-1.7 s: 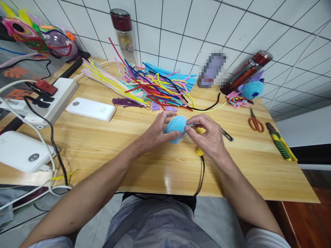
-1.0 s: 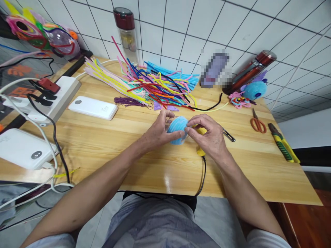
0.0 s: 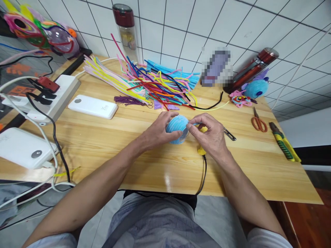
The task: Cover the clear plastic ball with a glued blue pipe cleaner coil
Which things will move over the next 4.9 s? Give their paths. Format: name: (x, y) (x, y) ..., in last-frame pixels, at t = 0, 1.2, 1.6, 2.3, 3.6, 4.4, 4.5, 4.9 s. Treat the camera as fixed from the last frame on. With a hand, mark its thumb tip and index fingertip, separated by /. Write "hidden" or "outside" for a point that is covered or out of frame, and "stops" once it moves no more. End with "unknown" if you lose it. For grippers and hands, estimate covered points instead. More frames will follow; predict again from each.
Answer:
clear ball wrapped in blue pipe cleaner: (177, 130) (178, 131) (178, 131) (178, 131) (178, 131) (177, 129) (177, 126) (175, 117)
yellow hot glue gun: (202, 143) (202, 143) (202, 143) (202, 143) (202, 143) (202, 143) (203, 138) (202, 136)
left hand: (182, 133)/(179, 115) (186, 135)/(178, 117) (184, 138)/(182, 112) (185, 137)/(180, 121) (184, 130)/(180, 117) (182, 129)/(176, 118) (181, 126)/(174, 113) (176, 115)/(170, 105)
right hand: (188, 124)/(188, 126) (187, 124)/(188, 126) (186, 125)/(188, 127) (185, 126)/(187, 126) (189, 124)/(189, 127) (204, 132)/(211, 135) (200, 139)/(210, 141) (203, 143)/(208, 136)

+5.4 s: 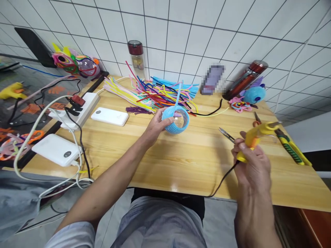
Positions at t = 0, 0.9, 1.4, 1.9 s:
clear ball wrapped in blue pipe cleaner: (176, 120) (181, 141) (178, 136) (176, 137)
yellow hot glue gun: (255, 136) (237, 147) (212, 135) (196, 123)
left hand: (175, 118)/(171, 111) (181, 133)/(184, 125) (176, 128)/(179, 126) (174, 121)/(173, 122)
right hand: (236, 144)/(239, 136) (229, 156)/(229, 151) (217, 145)/(211, 145) (203, 133)/(210, 143)

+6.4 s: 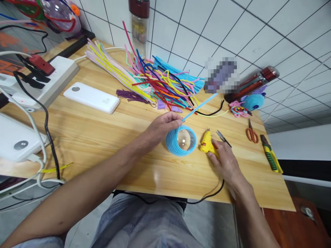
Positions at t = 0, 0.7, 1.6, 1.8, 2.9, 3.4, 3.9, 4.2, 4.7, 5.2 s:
clear ball wrapped in blue pipe cleaner: (181, 141) (181, 143) (187, 143) (186, 145) (187, 142) (188, 142) (186, 143) stops
left hand: (185, 122)/(180, 123) (190, 127)/(184, 128) (186, 161)/(189, 133) (181, 171)/(194, 135) (187, 158)/(190, 133) (189, 160)/(189, 132) (185, 135)/(186, 129) (189, 135)/(185, 133) (188, 134)/(183, 133) (188, 138)/(180, 134)
right hand: (208, 153)/(208, 141) (189, 125)/(186, 117) (199, 132)/(196, 133) (200, 134)/(197, 136) (199, 137)/(193, 136) (196, 138)/(193, 136) (197, 142)/(192, 137) stops

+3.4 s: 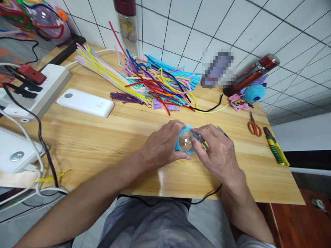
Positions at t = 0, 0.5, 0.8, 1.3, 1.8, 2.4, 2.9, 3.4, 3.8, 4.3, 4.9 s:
clear ball wrapped in blue pipe cleaner: (185, 141) (183, 142) (184, 142) (184, 143) (184, 144) (183, 144) (185, 145) stops
left hand: (189, 159)/(186, 131) (182, 133)/(184, 128) (186, 134)/(182, 131) (184, 133)/(180, 132) (184, 137)/(177, 133) (184, 138)/(182, 129) (187, 139)/(184, 132) (187, 142)/(183, 137) (189, 145)/(186, 136) (190, 144)/(187, 137) (186, 145)/(186, 135)
right hand: (193, 137)/(190, 134) (194, 140)/(189, 135) (195, 140)/(189, 135) (194, 141)/(188, 135) (193, 142)/(187, 136) (193, 143)/(189, 136) (198, 137)/(190, 137) (197, 137)/(191, 139) stops

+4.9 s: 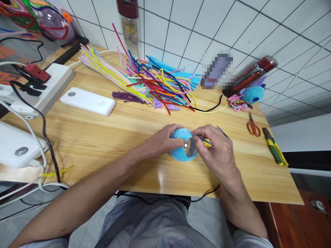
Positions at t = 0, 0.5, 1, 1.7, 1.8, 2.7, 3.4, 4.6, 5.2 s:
left hand: (186, 143)/(186, 133) (187, 145)/(184, 133) (188, 139)/(181, 132) (184, 136)/(178, 131) (184, 136)/(178, 130) (183, 138)/(184, 131) (183, 132)/(184, 128) (182, 136)/(180, 129) (182, 135)/(176, 128)
right hand: (197, 136)/(192, 138) (196, 135)/(194, 138) (193, 135)/(192, 138) (196, 135)/(193, 138) (197, 136)/(191, 138) (196, 138)/(188, 136) (196, 138)/(188, 134) stops

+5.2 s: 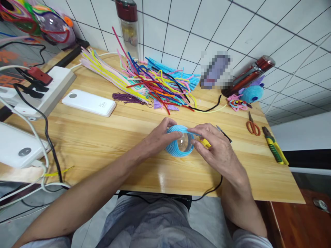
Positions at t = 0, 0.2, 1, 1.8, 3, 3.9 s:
clear ball wrapped in blue pipe cleaner: (180, 141) (180, 140) (181, 140) (182, 141) (188, 132) (186, 135)
left hand: (181, 134)/(176, 127) (181, 133)/(178, 127) (182, 131)/(179, 129) (183, 138)/(182, 130) (189, 132)/(184, 118) (187, 133)/(181, 122)
right hand: (193, 140)/(185, 132) (194, 139)/(187, 134) (196, 139)/(185, 133) (197, 135)/(189, 129) (189, 147)/(202, 127) (184, 146)/(196, 121)

